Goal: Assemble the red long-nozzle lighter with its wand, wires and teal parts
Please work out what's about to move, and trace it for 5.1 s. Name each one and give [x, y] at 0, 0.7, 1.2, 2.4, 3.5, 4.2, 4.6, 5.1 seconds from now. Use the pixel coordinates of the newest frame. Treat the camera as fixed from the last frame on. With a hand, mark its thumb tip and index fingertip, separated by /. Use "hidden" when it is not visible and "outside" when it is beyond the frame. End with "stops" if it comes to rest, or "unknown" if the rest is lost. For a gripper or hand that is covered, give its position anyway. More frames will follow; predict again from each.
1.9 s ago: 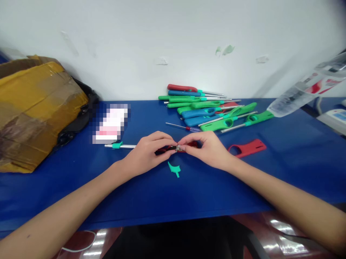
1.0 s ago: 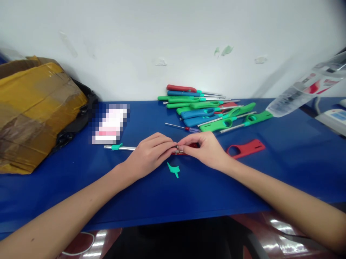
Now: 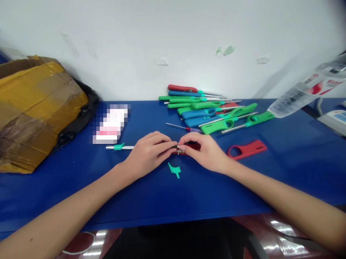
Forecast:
left hand: [174, 150]/[178, 146] [176, 149]/[177, 144] [174, 152]/[172, 150] [174, 154]/[172, 153] [175, 154]/[177, 142] [175, 151]/[176, 143] [175, 150]/[176, 145] [177, 147]/[176, 140]
right hand: [180, 146]/[178, 148] [180, 145]/[178, 147] [181, 148]/[179, 147] [180, 152]/[178, 152] [188, 151]/[182, 148] stops

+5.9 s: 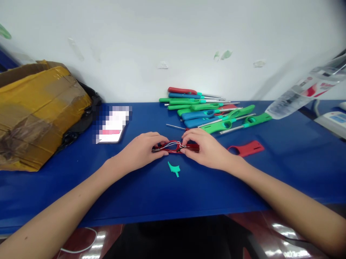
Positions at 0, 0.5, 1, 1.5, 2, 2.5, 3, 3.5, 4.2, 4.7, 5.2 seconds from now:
open red long-nozzle lighter with wires: [174, 149] [174, 149] [172, 150] [172, 150] [172, 151] [172, 151] [172, 153] [172, 153] [176, 154] [173, 151] [181, 151]
teal plastic trigger: [175, 169] [175, 169] [175, 169] [175, 169] [175, 169] [175, 169] [175, 169] [175, 169] [175, 169] [177, 173] [173, 151]
left hand: [168, 153]/[171, 145] [169, 153]/[172, 146] [159, 156]/[165, 149] [157, 154]/[161, 154] [161, 154]/[162, 153] [160, 153]/[162, 153] [162, 153]/[161, 154] [161, 153]/[161, 155] [172, 155]/[177, 144] [178, 178]/[181, 171] [172, 157]/[179, 148]
right hand: [184, 150]/[184, 149] [182, 149]/[185, 148] [184, 145]/[183, 145] [185, 142]/[182, 141] [185, 141]/[179, 137] [186, 144]/[182, 147] [191, 145]/[183, 150] [189, 156]/[182, 155] [186, 149]/[182, 149] [186, 146]/[183, 147] [193, 143]/[186, 141]

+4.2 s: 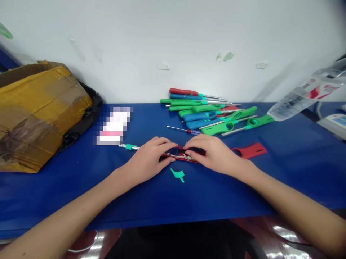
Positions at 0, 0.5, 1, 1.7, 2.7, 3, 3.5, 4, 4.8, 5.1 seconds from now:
teal plastic trigger: [178, 174] [179, 175] [175, 154] [177, 143] [177, 149] [177, 150] [178, 152] stops
left hand: [173, 157]/[178, 146] [180, 181]/[183, 174] [173, 159]/[181, 150] [176, 146]/[179, 136] [173, 150]/[177, 151] [171, 152]/[177, 152] [173, 153]/[178, 155] [170, 156]/[179, 150] [168, 158]/[167, 159] [169, 160]/[168, 160]
right hand: [188, 151]/[183, 150] [187, 148]/[184, 149] [195, 145]/[187, 143] [184, 143]/[179, 144] [189, 149]/[187, 152] [189, 150]/[188, 152] [190, 152]/[188, 154] [188, 151]/[187, 154] [186, 162]/[180, 159] [185, 162]/[180, 161]

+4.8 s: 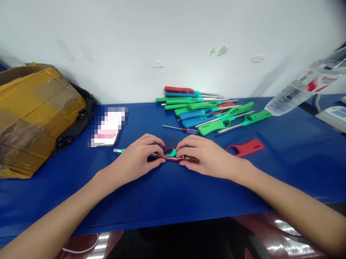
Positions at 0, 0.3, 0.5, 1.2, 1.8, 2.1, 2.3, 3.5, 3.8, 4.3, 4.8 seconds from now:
left hand: [164, 158]/[163, 159] [166, 160]/[164, 160] [165, 161]/[165, 161] [164, 161]/[167, 162] [166, 161]/[174, 160] [166, 161]/[171, 162] [166, 162]/[172, 163] [168, 164]/[172, 164] stops
right hand: [182, 161]/[176, 159] [182, 161]/[176, 161] [181, 161]/[177, 161] [180, 159]/[176, 160] [181, 158]/[176, 159] [184, 152]/[180, 151] [185, 151]/[182, 152] [187, 150]/[183, 151] [188, 152]/[182, 154] [189, 153]/[182, 151] [191, 151]/[184, 154]

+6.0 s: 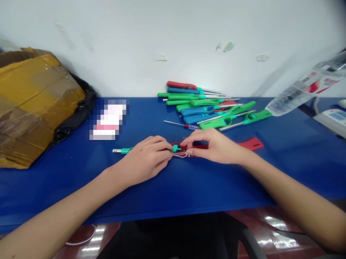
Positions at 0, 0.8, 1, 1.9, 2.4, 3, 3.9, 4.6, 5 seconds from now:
left hand: [171, 158]/[173, 159] [171, 158]/[173, 159] [171, 158]/[174, 158] [167, 156]/[180, 154] [168, 156]/[180, 154] [170, 156]/[184, 152] [171, 157]/[181, 153] [170, 158]/[181, 153] [169, 158]/[177, 155]
right hand: [187, 153]/[181, 150] [185, 146]/[178, 145] [186, 148]/[181, 148] [187, 146]/[181, 148] [187, 149]/[183, 148] [187, 147]/[182, 147] [189, 147]/[183, 149] [188, 150]/[185, 151] [192, 152]/[184, 153]

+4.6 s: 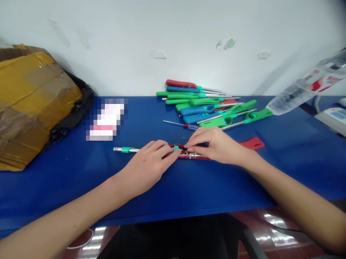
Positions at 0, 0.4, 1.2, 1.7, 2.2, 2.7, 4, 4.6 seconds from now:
left hand: [170, 159]/[180, 153] [168, 158]/[177, 155] [172, 151]/[177, 150] [172, 151]/[176, 151] [169, 148]/[173, 149] [173, 149]/[173, 149] [170, 150]/[174, 150] [172, 154]/[177, 155]

